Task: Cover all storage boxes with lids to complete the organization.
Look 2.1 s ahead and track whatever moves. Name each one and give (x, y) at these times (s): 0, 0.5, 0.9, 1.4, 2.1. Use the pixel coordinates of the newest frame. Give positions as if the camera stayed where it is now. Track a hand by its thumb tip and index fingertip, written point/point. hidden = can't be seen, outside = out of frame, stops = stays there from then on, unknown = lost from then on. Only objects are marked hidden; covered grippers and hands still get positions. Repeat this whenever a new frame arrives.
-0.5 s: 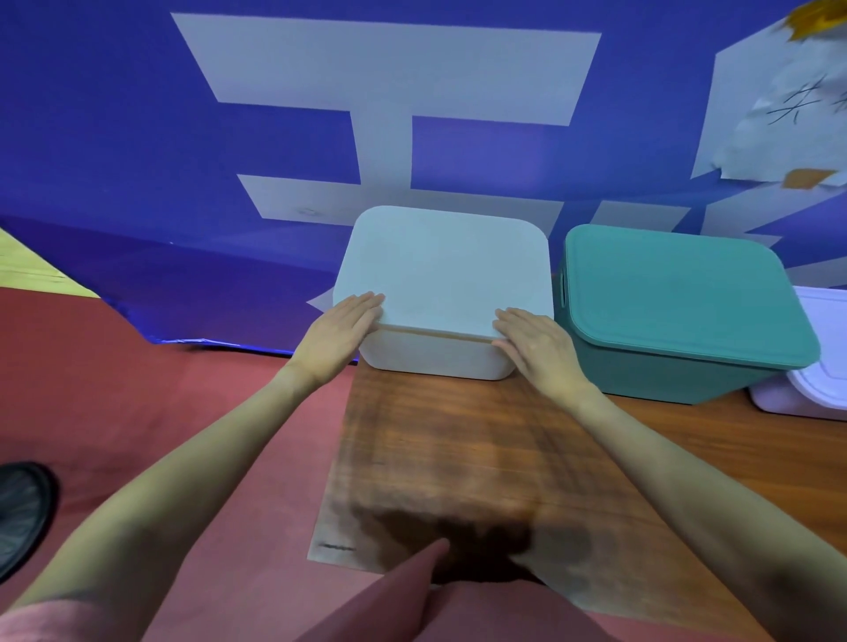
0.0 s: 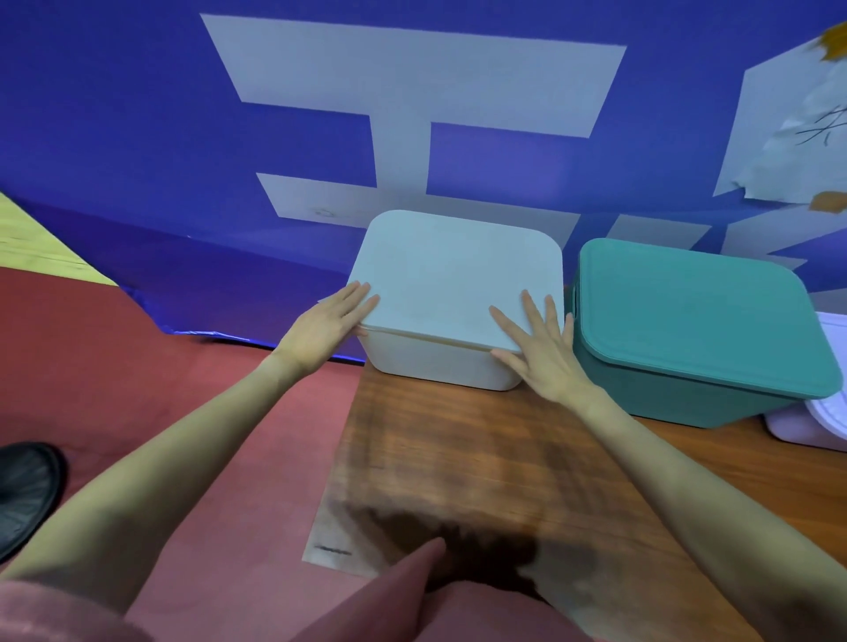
left hand: (339, 327)/(373, 293) (370, 318)/(369, 296) (351, 304)/(346, 307) (368, 270)/(353, 241) (389, 247)/(376, 222)
right hand: (496, 349)/(495, 308) (495, 349)/(494, 310) (492, 351)/(492, 312) (494, 280)/(505, 258) (495, 259)/(515, 235)

